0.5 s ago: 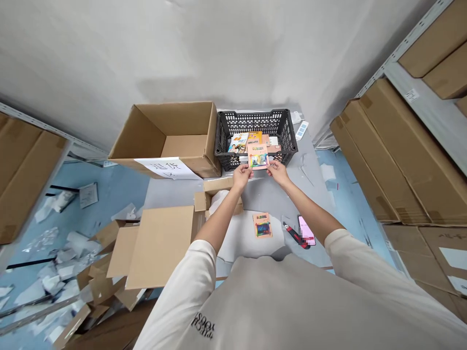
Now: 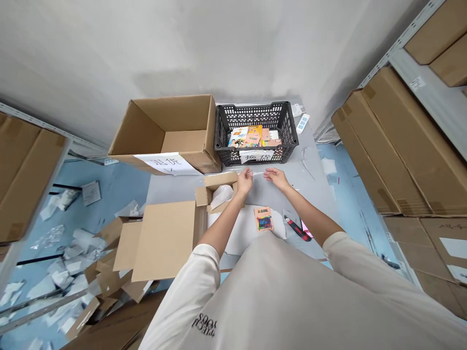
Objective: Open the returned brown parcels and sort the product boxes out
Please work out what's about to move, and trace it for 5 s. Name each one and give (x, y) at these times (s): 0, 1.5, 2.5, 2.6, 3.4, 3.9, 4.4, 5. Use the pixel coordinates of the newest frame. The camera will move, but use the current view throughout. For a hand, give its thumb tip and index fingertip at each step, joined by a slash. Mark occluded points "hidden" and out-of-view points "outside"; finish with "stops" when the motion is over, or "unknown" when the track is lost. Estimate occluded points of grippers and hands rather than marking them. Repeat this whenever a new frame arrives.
peach product box with dark colorful window: (263, 219) (264, 216) (264, 218) (265, 217) (262, 211) (257, 217) (256, 201) (257, 162)
left hand: (254, 173)/(251, 167) (264, 230)/(262, 223) (265, 217)/(260, 224) (264, 218)/(260, 222) (264, 218)/(262, 219) (252, 220)/(252, 220) (251, 223)/(249, 216) (252, 174)/(249, 172)
right hand: (264, 173)/(265, 171) (273, 226)/(272, 222) (269, 226)/(268, 221) (272, 222)/(272, 218) (265, 227)/(262, 222) (265, 230)/(267, 229) (261, 218)/(265, 213) (262, 173)/(264, 172)

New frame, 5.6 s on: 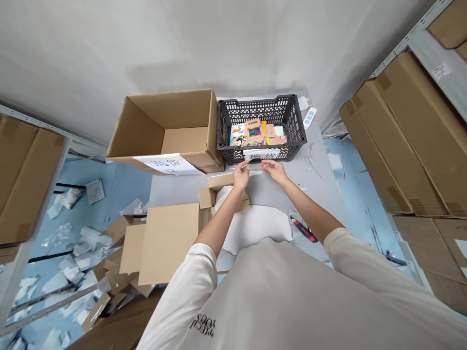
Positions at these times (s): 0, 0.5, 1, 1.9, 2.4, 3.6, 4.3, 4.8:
small opened brown carton: (220, 193) (229, 193) (237, 194) (255, 200) (254, 192) (126, 258) (195, 267) (195, 267)
left hand: (251, 165)/(249, 161) (221, 204)/(219, 198) (222, 212)/(210, 207) (239, 223)/(237, 216) (242, 223)/(237, 213) outside (143, 294)/(132, 285) (170, 270)/(166, 262)
right hand: (260, 165)/(261, 163) (257, 207)/(250, 198) (256, 204)/(255, 203) (270, 220)/(274, 217) (276, 212)/(275, 204) (116, 313)/(111, 297) (157, 269)/(156, 264) (197, 225)/(193, 219)

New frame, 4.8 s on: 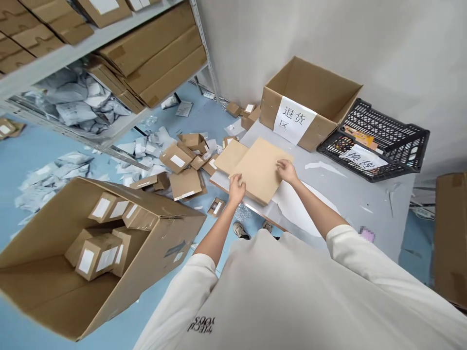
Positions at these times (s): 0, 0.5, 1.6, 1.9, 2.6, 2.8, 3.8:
long taped brown parcel with white label: (261, 170) (262, 171) (319, 204) (321, 205) (338, 196) (335, 197) (339, 196)
left hand: (243, 182)/(243, 175) (248, 194)/(244, 188) (295, 195)/(294, 185) (296, 187)/(291, 176) (309, 172)/(301, 171) (304, 179)/(297, 179) (317, 165)/(311, 161)
right hand: (277, 168)/(275, 163) (283, 162)/(283, 156) (341, 228)/(341, 225) (345, 214)/(344, 209) (377, 210)/(366, 204) (365, 214)/(356, 215) (373, 200)/(380, 195)

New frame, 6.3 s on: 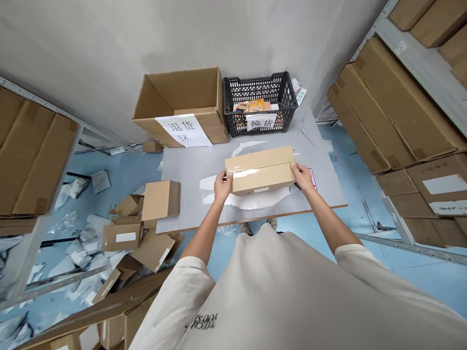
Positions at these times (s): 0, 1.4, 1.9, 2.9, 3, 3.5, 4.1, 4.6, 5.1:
long taped brown parcel with white label: (260, 170) (235, 164) (259, 162) (207, 167) (205, 167) (221, 171) (242, 174) stops
left hand: (231, 173)/(231, 171) (219, 169)/(215, 162) (244, 168)/(244, 161) (211, 165)/(206, 155) (197, 166)/(194, 157) (198, 174)/(193, 167) (222, 185)/(219, 178) (242, 185)/(237, 177) (242, 184)/(237, 177)
right hand: (292, 163)/(288, 163) (256, 165)/(261, 155) (282, 160)/(287, 150) (236, 170)/(236, 165) (238, 177)/(241, 170) (248, 179)/(251, 167) (270, 181)/(269, 170) (297, 187)/(296, 184) (299, 188)/(298, 185)

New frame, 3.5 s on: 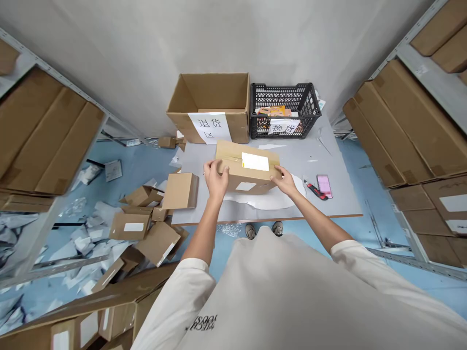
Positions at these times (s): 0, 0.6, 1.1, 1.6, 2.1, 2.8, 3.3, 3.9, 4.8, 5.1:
long taped brown parcel with white label: (247, 167) (266, 172) (267, 169) (267, 170) (267, 170) stops
red and black utility knife: (316, 191) (316, 191) (312, 186) (310, 186) (322, 162) (258, 166) (251, 167) (252, 168) (259, 168) (262, 168)
left hand: (227, 166)/(222, 160) (246, 181)/(243, 174) (265, 182)/(260, 175) (266, 182)/(260, 175) (263, 183)/(260, 176) (253, 185)/(255, 176) stops
right hand: (271, 177)/(273, 166) (292, 181)/(291, 171) (313, 192)/(311, 189) (314, 193)/(312, 190) (323, 165)/(317, 166) (259, 168)/(258, 166) (254, 168)/(254, 167) (256, 168)/(257, 169) (262, 169)/(261, 169) (265, 169)/(264, 169)

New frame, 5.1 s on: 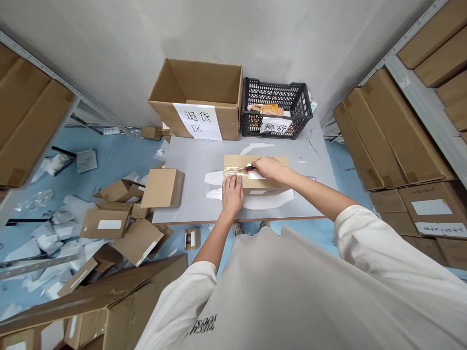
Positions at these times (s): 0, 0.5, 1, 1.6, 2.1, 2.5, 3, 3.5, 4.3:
red and black utility knife: (250, 168) (260, 169) (288, 170) (311, 172) (302, 172) (296, 167) (302, 173) (301, 177) (306, 185)
left hand: (240, 188)/(242, 176) (240, 187)/(242, 175) (239, 189)/(241, 176) (262, 184)/(262, 171) (268, 190)/(271, 171) stops
right hand: (253, 169)/(253, 170) (265, 169)/(264, 170) (293, 170)/(290, 172) (314, 176)/(313, 177) (301, 174)/(304, 178) (297, 172)/(297, 171) (300, 177)/(300, 179) (301, 178)/(300, 181) (302, 184)/(303, 188)

